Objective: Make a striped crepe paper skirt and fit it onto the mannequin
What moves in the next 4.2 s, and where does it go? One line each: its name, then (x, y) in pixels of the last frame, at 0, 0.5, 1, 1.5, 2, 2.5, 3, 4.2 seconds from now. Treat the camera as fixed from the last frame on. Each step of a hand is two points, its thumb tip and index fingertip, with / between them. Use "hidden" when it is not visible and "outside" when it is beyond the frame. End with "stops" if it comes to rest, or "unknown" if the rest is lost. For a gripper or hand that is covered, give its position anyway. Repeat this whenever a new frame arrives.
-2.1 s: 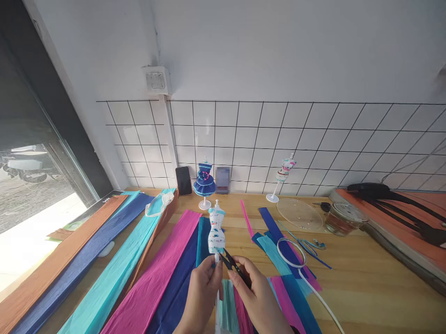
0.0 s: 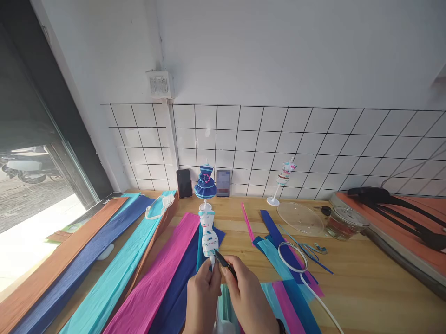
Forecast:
white mini mannequin with turquoise paper remnants: (208, 236) (216, 238) (225, 240) (236, 249) (243, 257) (249, 272) (260, 290) (270, 314)
black and yellow thread snips: (224, 263) (337, 271) (373, 315) stops
small turquoise crepe paper scrap: (213, 251) (213, 251) (213, 251) hidden hidden hidden hidden (266, 323)
left hand: (220, 264)/(222, 273) (225, 260)/(229, 269) (235, 268)/(235, 273) (243, 278)/(242, 300) (247, 292)/(237, 309) (249, 304)/(235, 321) (254, 326)/outside outside
right hand: (226, 266)/(220, 263) (314, 270)/(314, 261) unknown

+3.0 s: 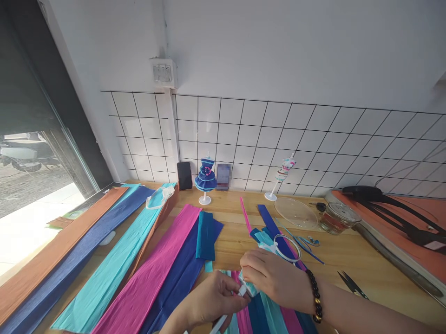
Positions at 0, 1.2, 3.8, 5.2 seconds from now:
white mini mannequin with turquoise paper remnants: (256, 274) (265, 294) (285, 276) (224, 228)
small turquoise crepe paper scrap: hidden (261, 302) (280, 315) (227, 250)
left hand: (250, 304)/(240, 317) (252, 321)/(246, 327) (272, 314)/(255, 333) (235, 258)/(231, 256)
right hand: (247, 275)/(250, 284) (247, 280)/(253, 292) outside (265, 267)/(259, 258)

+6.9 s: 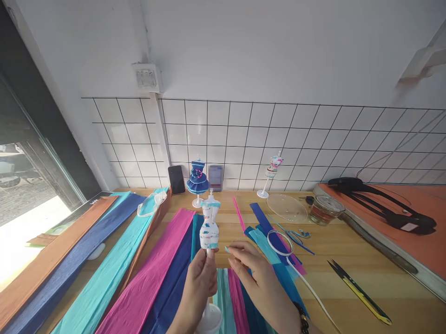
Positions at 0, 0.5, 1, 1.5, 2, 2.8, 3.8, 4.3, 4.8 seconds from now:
white mini mannequin with turquoise paper remnants: (210, 227) (206, 226) (210, 227) (210, 228) (213, 229) (212, 229) (212, 229) (212, 229) (222, 232)
small turquoise crepe paper scrap: (227, 250) (265, 221) (289, 215) (292, 226) (307, 230) (313, 234) (310, 231) stops
left hand: (214, 249)/(218, 255) (211, 248)/(217, 251) (213, 246)/(219, 250) (214, 247)/(218, 252) (216, 247)/(219, 253) (217, 248)/(219, 252) (216, 247)/(219, 253) (216, 247)/(218, 253) (226, 255)/(227, 262)
right hand: (234, 256)/(223, 255) (269, 228)/(263, 218) (290, 214)/(288, 211) (291, 222)/(290, 218) (304, 230)/(304, 226) (316, 242)/(315, 237) (311, 231)/(310, 225) (316, 221)/(322, 232) (237, 258)/(236, 265)

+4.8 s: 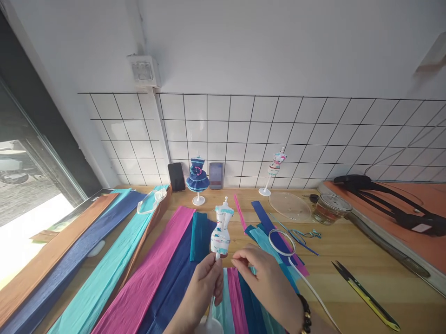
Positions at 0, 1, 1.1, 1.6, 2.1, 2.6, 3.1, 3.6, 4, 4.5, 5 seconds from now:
left hand: (224, 256)/(226, 263) (221, 261)/(221, 276) (221, 260)/(220, 276) (223, 260)/(221, 277) (223, 261)/(219, 277) stops
right hand: (237, 260)/(235, 266) (230, 253)/(224, 261) (229, 254)/(222, 260) (230, 256)/(223, 262) (225, 251)/(221, 260) (228, 253)/(223, 260) (228, 255)/(223, 262) (228, 256)/(222, 262) (231, 257)/(224, 261) (230, 253)/(227, 260) (230, 251)/(230, 257)

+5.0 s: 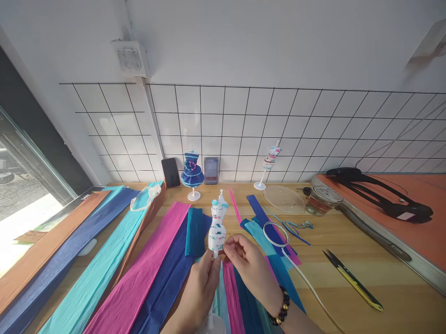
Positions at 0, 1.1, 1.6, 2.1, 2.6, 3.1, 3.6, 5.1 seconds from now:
white mini mannequin with turquoise paper remnants: (217, 227) (222, 231) hidden hidden hidden (225, 234) (227, 236) (224, 233)
right hand: (224, 245)/(224, 251) (225, 250)/(229, 262) (228, 254)/(231, 266) (228, 251)/(231, 267) (228, 253)/(226, 260) (232, 261)/(234, 267) (228, 249)/(234, 273) (226, 252)/(234, 268)

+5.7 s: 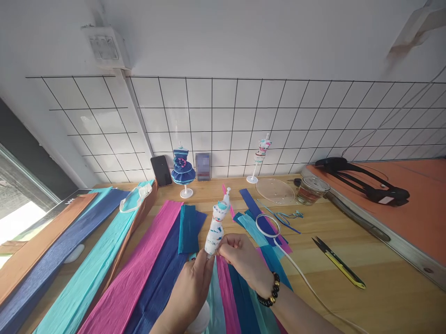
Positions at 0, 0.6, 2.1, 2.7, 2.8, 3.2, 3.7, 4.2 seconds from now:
white mini mannequin with turquoise paper remnants: (216, 230) (213, 228) (205, 225) (201, 223) (202, 222) (203, 222) (205, 224) (207, 224)
left hand: (209, 258)/(213, 268) (208, 256)/(212, 267) (208, 257)/(209, 267) (205, 254)/(205, 268) (205, 253)/(205, 271) (204, 251)/(212, 261) (206, 254)/(208, 265) (205, 256)/(202, 273)
right hand: (217, 249)/(228, 259) (217, 245)/(217, 259) (213, 237)/(214, 256) (210, 242)/(211, 256) (210, 242)/(212, 256) (214, 245)/(219, 260) (222, 237)/(224, 257) (217, 242)/(217, 266)

